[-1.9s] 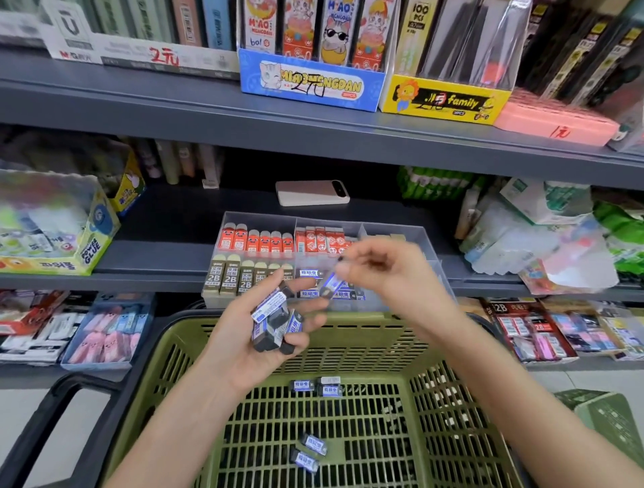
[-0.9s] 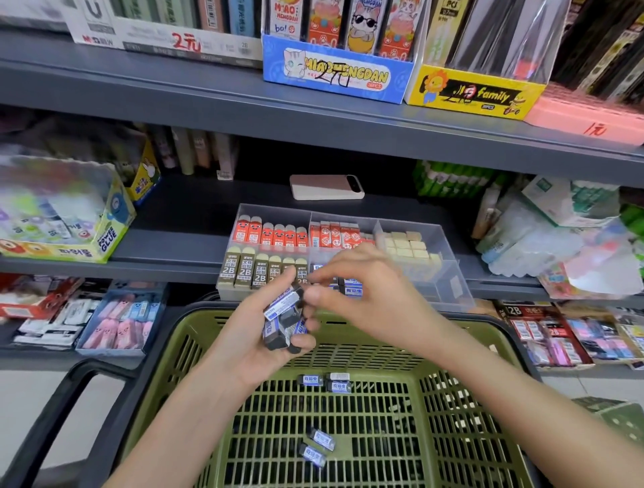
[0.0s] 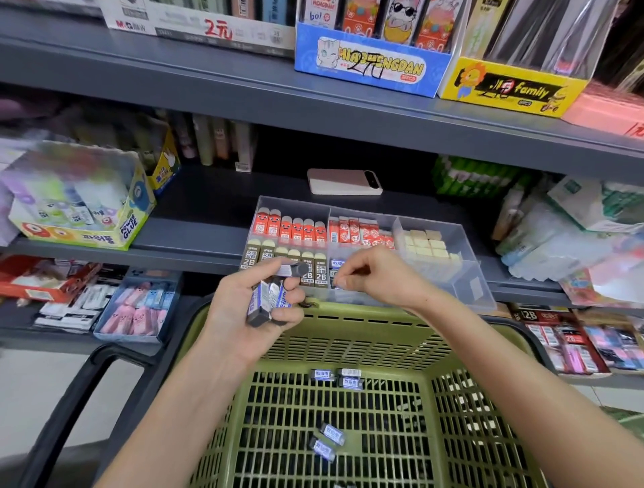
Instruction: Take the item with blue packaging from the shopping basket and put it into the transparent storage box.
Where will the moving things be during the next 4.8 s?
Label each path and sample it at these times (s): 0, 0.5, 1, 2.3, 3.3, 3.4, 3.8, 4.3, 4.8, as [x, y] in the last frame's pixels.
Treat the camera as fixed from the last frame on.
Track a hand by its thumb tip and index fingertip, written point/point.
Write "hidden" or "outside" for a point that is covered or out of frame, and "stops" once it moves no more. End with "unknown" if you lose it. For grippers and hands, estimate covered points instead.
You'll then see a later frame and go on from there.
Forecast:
bunch of blue-labeled erasers: [267, 300] [268, 302] [277, 310] [260, 298] [276, 303] [278, 302] [279, 295] [305, 300] [313, 279]
blue-labeled black eraser: [292, 270] [296, 266] [313, 268] hidden hidden hidden hidden hidden hidden
blue-labeled black eraser: hidden hidden hidden [260, 299] [357, 256] [359, 265] [342, 269] hidden hidden
blue-labeled black eraser: hidden hidden hidden hidden hidden hidden [290, 288] [316, 283] [397, 264]
left hand: [291, 266]/[293, 269] [292, 266]/[294, 260] [305, 265]/[315, 265] [252, 238]/[288, 260] [301, 268]/[313, 260] [301, 276]/[311, 253] [292, 266]/[304, 246] [320, 271]/[337, 248] [321, 238]/[344, 232]
right hand: [335, 282]/[331, 282] [363, 267]/[345, 271] [305, 285]/[308, 263] [252, 320]/[263, 306] [355, 264]/[358, 258] [353, 272]/[355, 258] [353, 263]/[338, 255] [309, 296]/[317, 301] [379, 275]/[393, 262]

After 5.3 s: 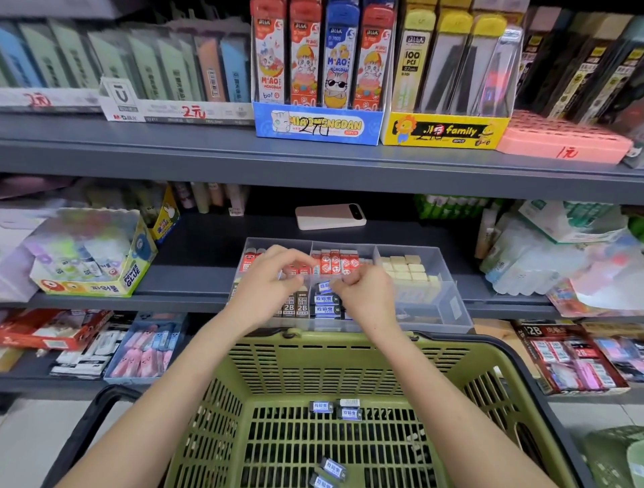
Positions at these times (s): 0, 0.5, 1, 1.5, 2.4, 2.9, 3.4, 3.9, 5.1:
bunch of blue-labeled erasers: [281, 287] [275, 265] [344, 274] [353, 312] hidden hidden hidden hidden hidden
blue-labeled black eraser: [349, 402] [349, 402] [349, 402] [349, 402] [349, 402] [360, 411] hidden hidden hidden
blue-labeled black eraser: [333, 468] [333, 468] [333, 468] [333, 468] [333, 468] [329, 451] hidden hidden hidden
blue-labeled black eraser: [322, 482] [322, 482] [322, 482] [322, 482] [322, 482] [325, 459] hidden hidden hidden
bunch of blue-labeled erasers: hidden hidden hidden hidden hidden hidden [323, 463] [307, 477] [318, 478]
left hand: [298, 277]/[318, 265] [293, 270]/[288, 249] [328, 268]/[335, 269] [336, 333]/[330, 317] [324, 485]/[341, 437] [336, 462]/[332, 447] [339, 428]/[348, 447] [330, 443]/[335, 462] [339, 460]/[346, 467]
right hand: [338, 280]/[344, 296] [324, 269]/[343, 293] [350, 277]/[353, 273] [352, 306]/[357, 313] [356, 413]/[355, 390] [353, 425]/[356, 409] [357, 456]/[362, 456] outside [366, 439]/[365, 448]

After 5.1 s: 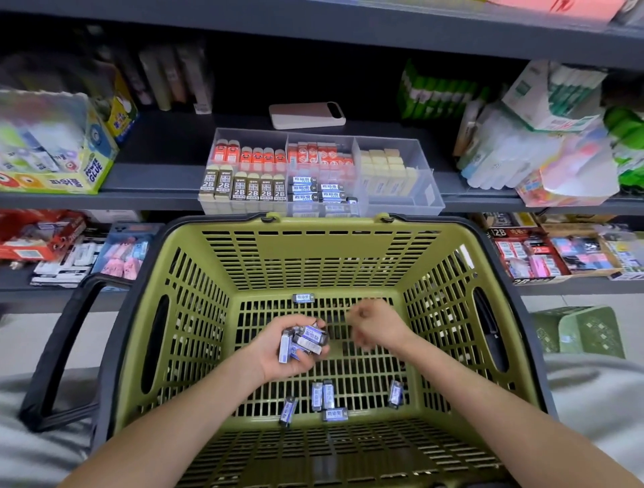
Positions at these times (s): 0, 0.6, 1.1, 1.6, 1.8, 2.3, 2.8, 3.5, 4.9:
bunch of blue-labeled erasers: [302, 342] [302, 332] [280, 250] [249, 190] [259, 191] [283, 195] [259, 181] [268, 183] [263, 179]
blue-labeled black eraser: [395, 393] [399, 399] [368, 182] [330, 167] [333, 174] hidden hidden hidden hidden
blue-labeled black eraser: hidden hidden [294, 236] [263, 176] [273, 177] [300, 173] [342, 156] hidden hidden
blue-labeled black eraser: hidden hidden [288, 250] [259, 190] [269, 191] [292, 193] [269, 181] [276, 178] [341, 177]
left hand: [320, 328]/[326, 332] [321, 316]/[329, 320] [294, 218]/[309, 226] [266, 154]/[279, 166] [276, 153]/[289, 164] [299, 158]/[318, 176] [273, 141]/[293, 164] [277, 150]/[303, 165] [275, 149]/[294, 163]
right hand: [344, 316]/[343, 323] [390, 386]/[393, 370] [367, 182]/[376, 191] [324, 185]/[337, 191] [328, 183]/[337, 189] [304, 170]/[306, 168] [335, 166]/[350, 157] [315, 153]/[319, 158] [340, 180]/[341, 170]

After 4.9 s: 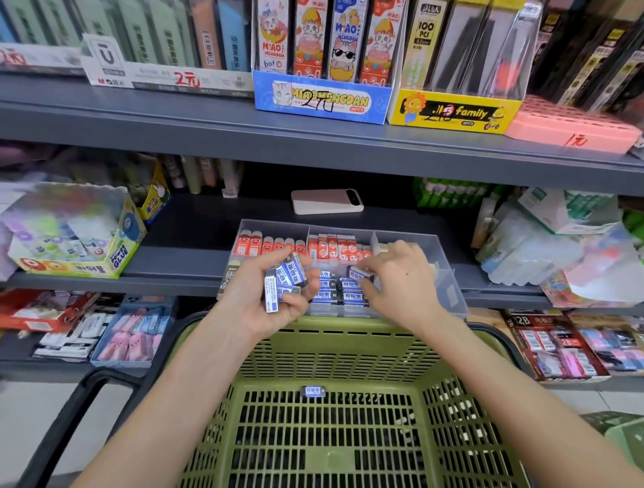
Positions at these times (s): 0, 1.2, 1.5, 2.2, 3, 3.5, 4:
bunch of blue-labeled erasers: [284, 282] [299, 288] [294, 291] [286, 290] [254, 274] [256, 271] [276, 267]
blue-labeled black eraser: [295, 270] [316, 277] [370, 260] [373, 298] [374, 298] hidden hidden
blue-labeled black eraser: hidden hidden hidden hidden [256, 283] [265, 270] [318, 242]
left hand: [297, 253]/[316, 266] [321, 254]/[340, 269] [319, 255]/[345, 276] [305, 256]/[330, 277] [260, 241]/[284, 256] [268, 257]/[274, 248] [299, 247]/[306, 246]
right hand: [359, 278]/[360, 267] [313, 261]/[310, 256] [365, 251]/[364, 245] [364, 280]/[367, 277] [321, 262]/[323, 252] [320, 291]/[316, 298] [317, 232]/[317, 237]

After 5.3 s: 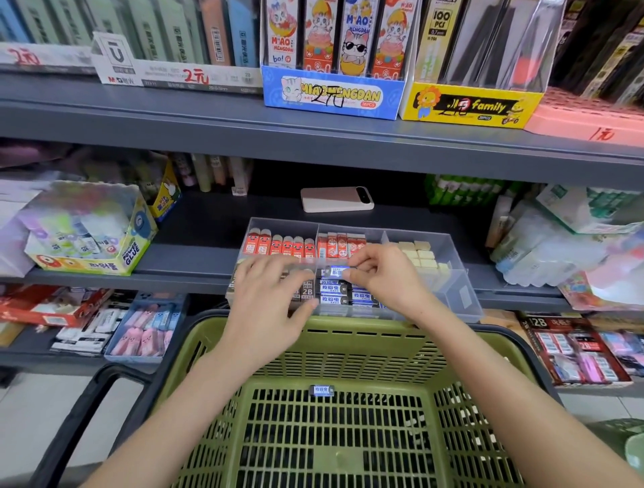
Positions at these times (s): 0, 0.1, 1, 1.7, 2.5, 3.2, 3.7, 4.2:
blue-labeled black eraser: hidden hidden hidden hidden outside outside [358, 479] [379, 354]
blue-labeled black eraser: [337, 272] [333, 276] [341, 255] [331, 278] hidden hidden hidden hidden
left hand: [313, 302]/[309, 280] [314, 312]/[309, 288] [335, 263]/[325, 261] [289, 327]/[289, 320] outside [332, 470]/[329, 476] [320, 400]/[314, 374] [334, 394]/[326, 389]
right hand: [340, 271]/[346, 267] [337, 272]/[341, 270] [338, 260]/[339, 247] [347, 283]/[339, 282] outside outside [349, 477]/[345, 474] [386, 368]/[378, 352]

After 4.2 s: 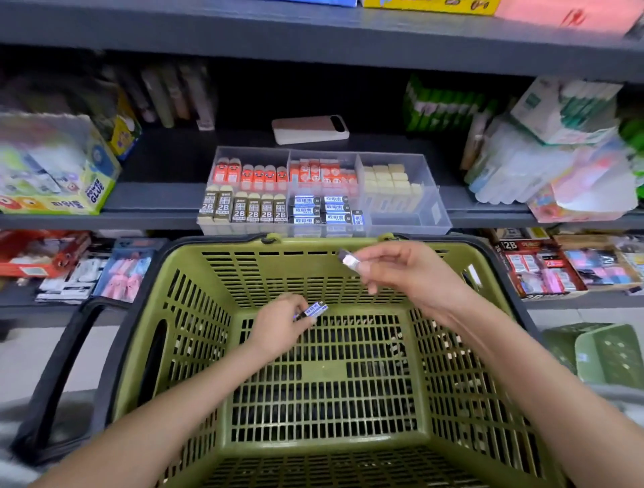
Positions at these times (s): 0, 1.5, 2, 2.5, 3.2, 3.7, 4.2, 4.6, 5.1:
blue-labeled black eraser: [314, 310] [297, 192] [334, 218] hidden hidden hidden hidden hidden hidden
blue-labeled black eraser: hidden hidden [270, 209] [296, 194] [344, 205] hidden hidden hidden hidden
blue-labeled black eraser: hidden hidden hidden hidden [272, 184] [275, 182] [335, 169] [340, 190] hidden
blue-labeled black eraser: hidden hidden hidden hidden [248, 196] [254, 195] [281, 199] [266, 188] [286, 182]
left hand: [316, 314]/[309, 311] [300, 197]/[303, 182] [273, 158]/[295, 173] [277, 157]/[303, 169] [276, 183]/[278, 159] [277, 176]/[278, 156] [300, 176]/[306, 157] [273, 204]/[286, 170] [300, 192]/[293, 161]
right hand: [356, 272]/[349, 261] [301, 188]/[299, 179] [338, 214]/[340, 208] [289, 194]/[295, 176] [345, 202]/[342, 202] [327, 182]/[325, 185] [328, 177]/[338, 154] [336, 182]/[348, 171] [346, 177]/[347, 181]

